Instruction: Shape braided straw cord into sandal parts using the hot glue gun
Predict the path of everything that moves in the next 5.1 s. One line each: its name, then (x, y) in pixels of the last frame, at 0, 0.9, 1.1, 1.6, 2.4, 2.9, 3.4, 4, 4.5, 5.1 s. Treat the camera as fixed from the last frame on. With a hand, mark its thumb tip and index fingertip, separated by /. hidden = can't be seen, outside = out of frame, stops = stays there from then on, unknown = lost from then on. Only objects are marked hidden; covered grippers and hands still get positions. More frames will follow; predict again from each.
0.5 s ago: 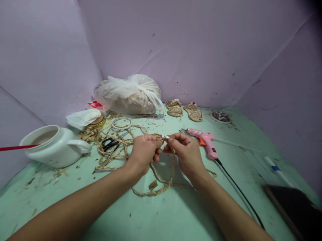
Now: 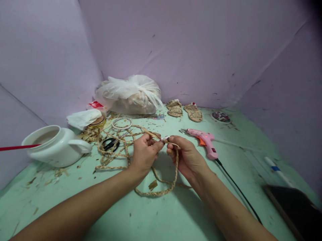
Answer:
left hand: (165, 142)/(160, 142) (163, 135)/(157, 142) (168, 136)/(162, 142) (161, 133)/(158, 141) (163, 135)/(159, 143) (169, 139)/(164, 145) (170, 139)/(166, 144) (162, 133)/(159, 139) (159, 126)/(161, 139) (163, 142)/(164, 145)

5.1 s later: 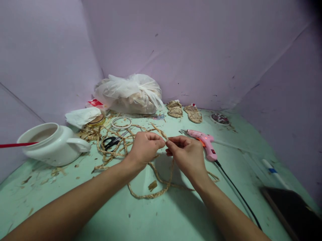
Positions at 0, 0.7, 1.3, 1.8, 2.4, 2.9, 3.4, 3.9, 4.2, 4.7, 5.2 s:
left hand: (164, 143)/(165, 146) (166, 150)/(165, 151) (155, 145)/(155, 152) (164, 139)/(155, 153) (159, 145)/(160, 147) (160, 146)/(161, 148) (158, 146)/(161, 148) (156, 144)/(156, 145) (157, 148)/(158, 151) (157, 143)/(153, 148) (156, 141)/(153, 147)
right hand: (166, 141)/(166, 142) (166, 153)/(167, 153) (165, 149)/(162, 151) (166, 148)/(161, 153) (166, 147)/(164, 152) (161, 148)/(158, 140) (161, 146)/(160, 144) (163, 155)/(167, 156) (159, 145)/(157, 150) (162, 147)/(163, 156) (164, 142)/(159, 149)

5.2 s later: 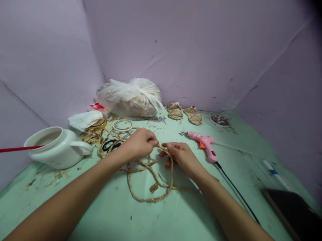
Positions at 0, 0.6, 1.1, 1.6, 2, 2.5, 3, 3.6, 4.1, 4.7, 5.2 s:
braided straw cord: (152, 200) (153, 194) (148, 167) (135, 171) (137, 169) (138, 166) (136, 166) (156, 174) (159, 180) stops
black-handled scissors: (113, 145) (113, 145) (113, 145) (114, 147) (122, 136) (116, 130) (85, 101) (148, 134) (157, 141) (159, 143) (158, 144)
left hand: (157, 143)/(154, 150) (149, 137)/(149, 140) (116, 128)/(115, 133) (111, 149)/(111, 149) (117, 140)/(121, 136) (107, 140)/(112, 139) (91, 109)/(94, 98) (145, 142)/(148, 138) (149, 152)/(152, 148) (148, 154)/(155, 149) (143, 155)/(147, 158)
right hand: (164, 144)/(160, 151) (167, 141)/(167, 144) (172, 137)/(169, 141) (174, 179)/(170, 184) (167, 176)/(166, 180) (164, 172)/(165, 178) (164, 149)/(162, 155) (179, 131)/(176, 134) (171, 140)/(169, 144) (171, 141)/(171, 149) (172, 140)/(171, 147)

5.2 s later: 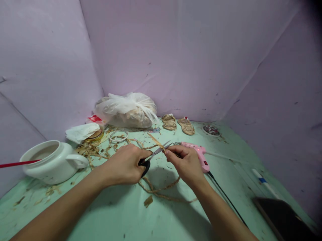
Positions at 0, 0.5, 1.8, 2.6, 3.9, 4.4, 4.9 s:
braided straw cord: (152, 191) (150, 187) (147, 186) (150, 185) (148, 183) (147, 185) (155, 178)
black-handled scissors: (151, 156) (141, 138) (149, 142) (152, 140) (149, 156) (151, 149) (150, 153)
left hand: (138, 167)/(141, 169) (139, 149)/(143, 146) (149, 157)/(152, 140) (137, 148)/(143, 130) (147, 163)/(153, 160) (154, 158)/(155, 152) (141, 161)/(151, 156)
right hand: (165, 151)/(164, 158) (162, 150)/(161, 153) (163, 149)/(158, 158) (166, 151)/(164, 148) (162, 154)/(162, 158) (155, 157)/(156, 158) (171, 158)/(170, 161)

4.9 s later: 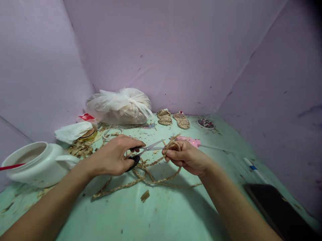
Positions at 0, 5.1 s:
braided straw cord: (149, 174) (135, 166)
left hand: (135, 158)/(145, 152) (99, 143)/(99, 141)
right hand: (165, 153)/(164, 155) (163, 153)/(161, 150)

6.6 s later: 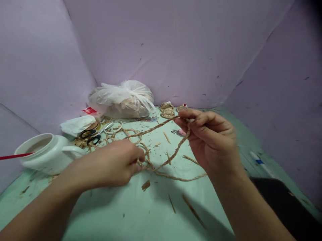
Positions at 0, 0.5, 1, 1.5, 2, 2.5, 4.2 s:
braided straw cord: (151, 166) (146, 161) (145, 167) (137, 161) (131, 167) (122, 174) (126, 153)
left hand: (136, 162)/(132, 168) (122, 157)/(123, 159) (142, 155)/(143, 158) (137, 133)/(135, 137) (125, 123)/(123, 127) (117, 114)/(118, 118) (118, 125)/(118, 130)
right hand: (190, 122)/(198, 126) (183, 126)/(191, 129) (179, 129)/(183, 127) (162, 147)/(161, 135) (162, 189)/(162, 157) (159, 220)/(163, 165) (143, 151)/(138, 149)

